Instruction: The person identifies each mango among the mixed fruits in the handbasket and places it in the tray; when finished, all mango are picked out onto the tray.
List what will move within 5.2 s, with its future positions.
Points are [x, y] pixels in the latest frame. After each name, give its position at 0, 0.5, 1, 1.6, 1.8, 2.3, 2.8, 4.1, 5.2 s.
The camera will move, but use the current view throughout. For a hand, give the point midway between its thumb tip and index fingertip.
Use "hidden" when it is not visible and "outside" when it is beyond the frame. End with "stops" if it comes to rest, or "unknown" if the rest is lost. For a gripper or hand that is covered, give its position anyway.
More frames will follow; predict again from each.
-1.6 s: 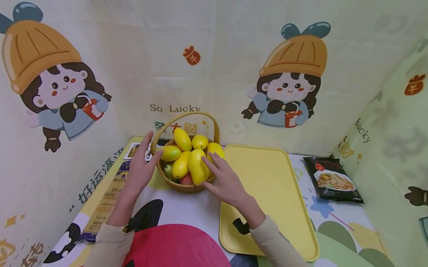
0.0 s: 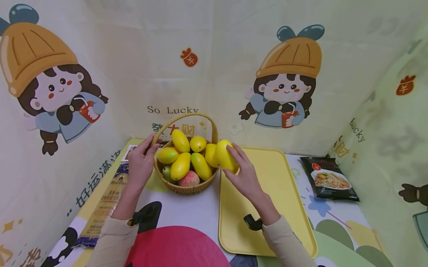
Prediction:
yellow mango: [227, 156] [241, 158] [234, 158] stops
yellow mango: [212, 155] [212, 155] [212, 155] [212, 155] [212, 155] [212, 155] [212, 155] [213, 155] [230, 154]
right hand: [225, 159] [240, 158] [235, 159] [232, 154] [234, 154] [238, 153] [224, 157] [212, 157] [230, 156]

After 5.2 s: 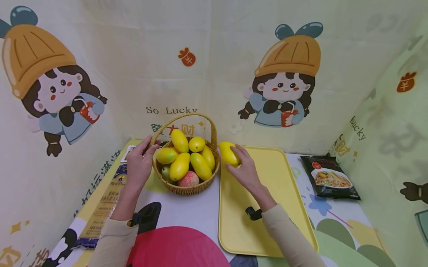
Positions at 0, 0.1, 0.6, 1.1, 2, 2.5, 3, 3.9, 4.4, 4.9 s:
yellow mango: [229, 154] [232, 154] [245, 154] [248, 156] stops
yellow mango with green tip: [201, 166] [201, 166] [201, 166] [201, 166] [201, 166] [201, 166] [201, 166] [198, 164] [197, 161] [208, 155]
right hand: [229, 156] [231, 156] [245, 156] [250, 159] [250, 155] [227, 156] [203, 163] [196, 164] [196, 161] [207, 154]

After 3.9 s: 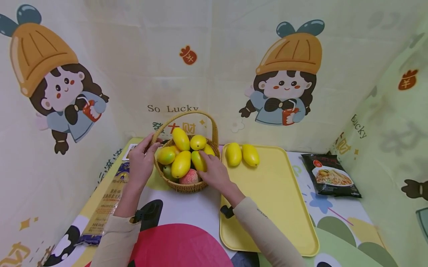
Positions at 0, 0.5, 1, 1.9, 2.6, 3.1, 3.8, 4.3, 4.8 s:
yellow mango with green tip: [199, 162] [199, 159] [209, 153] [254, 150] [266, 155] stops
right hand: [197, 162] [197, 159] [209, 152] [254, 149] [268, 155] [266, 155] [254, 149] [223, 150] [203, 149]

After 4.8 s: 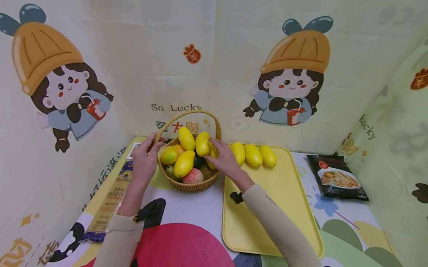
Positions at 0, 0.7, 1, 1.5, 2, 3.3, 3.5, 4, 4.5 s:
yellow mango: [203, 144] [202, 143] [202, 144] [206, 146] [217, 145] [272, 147] [279, 148] [286, 154] [285, 158]
right hand: [206, 148] [197, 146] [198, 146] [203, 147] [214, 149] [269, 149] [277, 150] [285, 157] [286, 160]

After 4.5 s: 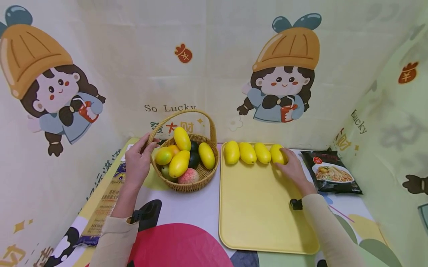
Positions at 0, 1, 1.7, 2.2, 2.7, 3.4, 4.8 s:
yellow mango: [179, 164] [179, 164] [179, 164] [179, 164] [177, 164] [177, 164] [221, 165]
right hand: [280, 157] [269, 149] [222, 153] [189, 163] [173, 167] [173, 167] [220, 169]

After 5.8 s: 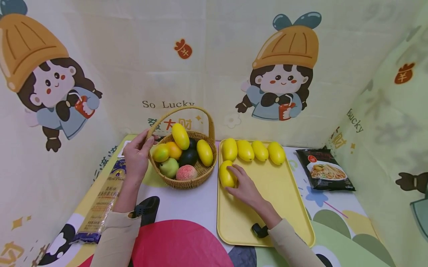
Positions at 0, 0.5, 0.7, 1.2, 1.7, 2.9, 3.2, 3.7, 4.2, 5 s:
yellow mango: [205, 153] [205, 153] [205, 153] [205, 153] [203, 150] [201, 145] [201, 144] [202, 147] [210, 146] [233, 157]
right hand: [226, 179] [227, 178] [227, 174] [214, 157] [200, 150] [197, 154] [199, 153] [201, 151] [210, 149] [236, 159]

